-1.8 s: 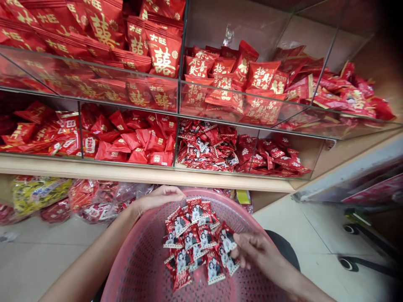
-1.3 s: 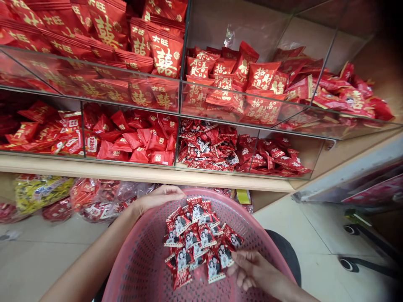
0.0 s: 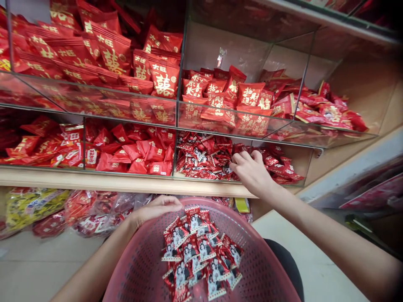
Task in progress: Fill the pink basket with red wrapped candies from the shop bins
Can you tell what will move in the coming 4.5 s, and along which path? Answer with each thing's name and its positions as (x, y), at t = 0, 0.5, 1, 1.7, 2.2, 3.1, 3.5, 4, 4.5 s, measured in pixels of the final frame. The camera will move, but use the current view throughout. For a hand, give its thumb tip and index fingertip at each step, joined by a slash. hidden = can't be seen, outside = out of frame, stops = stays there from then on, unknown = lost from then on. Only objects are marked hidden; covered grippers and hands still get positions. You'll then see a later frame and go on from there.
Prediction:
pink plastic basket: (201, 260) (201, 260) (202, 261) (199, 261) (199, 262) (199, 264) (199, 265) (200, 270) (201, 272)
red candy packet with couple picture: hidden hidden (237, 162) (184, 209) (184, 214) (184, 221) (182, 225) (218, 225) (234, 250)
left hand: (182, 208)/(185, 210) (182, 207)/(184, 210) (183, 207)/(185, 210) (176, 196)/(180, 214) (180, 204)/(183, 207) (181, 207)/(180, 212) (181, 209)/(178, 211) (182, 203)/(186, 207) (182, 204)/(185, 208)
right hand: (235, 167)/(235, 171) (233, 166)/(235, 170) (238, 163)/(239, 167) (196, 209)/(195, 213) (189, 231)/(187, 230) (192, 221)/(191, 237) (190, 224)/(189, 244) (228, 229)/(226, 247) (242, 247)/(247, 265)

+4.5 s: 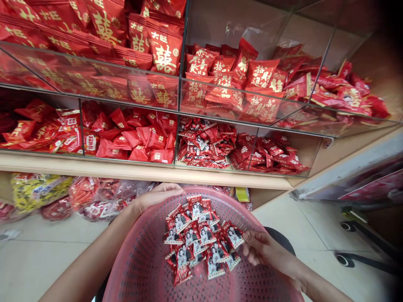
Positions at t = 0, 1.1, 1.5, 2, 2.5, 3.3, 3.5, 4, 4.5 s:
pink plastic basket: (201, 254) (200, 246) (203, 243) (202, 241) (203, 242) (203, 244) stops
red candy packet with couple picture: (234, 236) (227, 228) (232, 229) stops
red candy packet with couple picture: hidden hidden hidden hidden (207, 142) (197, 193) (185, 205) (184, 202) (188, 203)
left hand: (183, 192)/(187, 196) (184, 191)/(186, 196) (184, 191)/(186, 196) (183, 191)/(185, 196) (183, 191)/(186, 196) (181, 186)/(185, 200) (180, 190)/(186, 197) (182, 202)/(185, 201) (183, 204)/(184, 204)
right hand: (242, 233)/(246, 249) (233, 224)/(241, 241) (227, 163)/(227, 160) (209, 155)/(205, 132) (209, 158)/(205, 133) (207, 204)/(194, 177) (192, 215)/(177, 190) (186, 212)/(183, 185) (196, 195)/(196, 202)

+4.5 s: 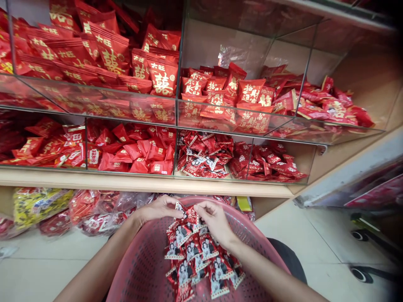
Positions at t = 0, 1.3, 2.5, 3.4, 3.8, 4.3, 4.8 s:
red candy packet with couple picture: (188, 215) (193, 210) (223, 251) stops
red candy packet with couple picture: hidden hidden hidden hidden (216, 162) (218, 161) (209, 192)
left hand: (183, 216)/(185, 215) (184, 208)/(181, 211) (184, 202)/(188, 207) (185, 203)/(188, 208) (185, 203)/(187, 208) (184, 203)/(187, 208) (182, 197)/(188, 207)
right hand: (197, 206)/(196, 213) (200, 213)/(201, 215) (217, 233)/(224, 237) (224, 255)/(213, 236) (212, 166)/(213, 154) (216, 164)/(216, 152) (214, 202)/(213, 179)

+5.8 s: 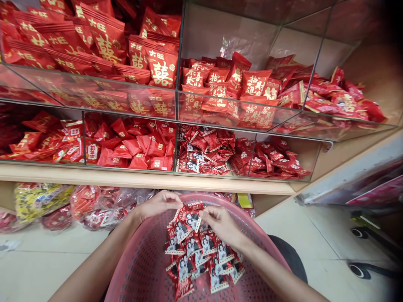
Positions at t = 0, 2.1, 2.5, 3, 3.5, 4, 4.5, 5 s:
pink plastic basket: (203, 258) (203, 269) (202, 268) (202, 270) (202, 270) (202, 263) stops
red candy packet with couple picture: (191, 217) (175, 295) (155, 272) (156, 277) (160, 279) stops
right hand: (200, 211)/(204, 224) (188, 300)/(196, 300) (165, 282)/(172, 289) (162, 285)/(169, 294) (172, 285)/(162, 298) (164, 293)/outside (199, 166)/(198, 160) (189, 172)/(189, 160)

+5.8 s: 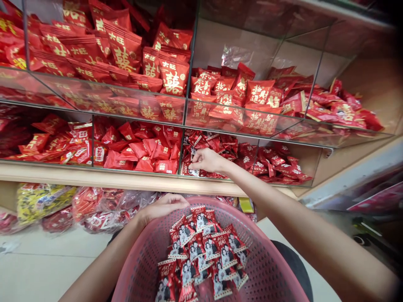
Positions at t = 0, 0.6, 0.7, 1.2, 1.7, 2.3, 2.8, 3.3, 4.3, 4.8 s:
red candy packet with couple picture: (194, 167) (199, 164) (203, 162) (199, 222) (195, 224) (191, 238) (167, 283) (165, 269) (163, 272) (163, 272)
left hand: (188, 204)/(191, 208) (189, 204)/(191, 208) (189, 204)/(191, 208) (186, 214)/(188, 213) (186, 215)/(184, 217) (187, 216)/(182, 218) (187, 204)/(187, 214) stops
right hand: (190, 168)/(194, 166) (196, 159)/(201, 163) (207, 156)/(210, 161) (206, 213)/(210, 220) (205, 216)/(209, 223) (199, 232)/(203, 235) (173, 285)/(183, 285) (168, 277)/(176, 283) (201, 185)/(203, 196) (210, 164)/(207, 165)

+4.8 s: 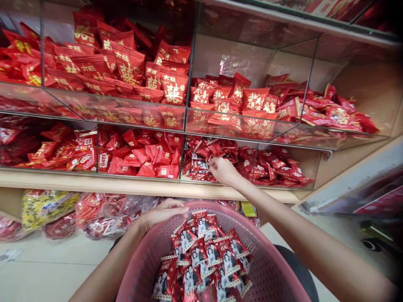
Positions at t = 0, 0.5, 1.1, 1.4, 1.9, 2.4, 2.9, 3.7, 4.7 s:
pink plastic basket: (212, 262) (212, 261) (212, 261) (212, 264) (212, 264) (213, 267) (212, 267) (212, 269) (212, 272)
red candy packet with couple picture: hidden (211, 166) (205, 169) (199, 198) (192, 214) (195, 222) (194, 228) (191, 231) (168, 258)
right hand: (211, 168)/(208, 170) (214, 172)/(210, 175) (216, 165)/(216, 167) (219, 197)/(219, 202) (206, 219)/(206, 224) (206, 215)/(203, 213) (201, 223)/(207, 233) (203, 222)/(206, 236) (174, 258)/(174, 269)

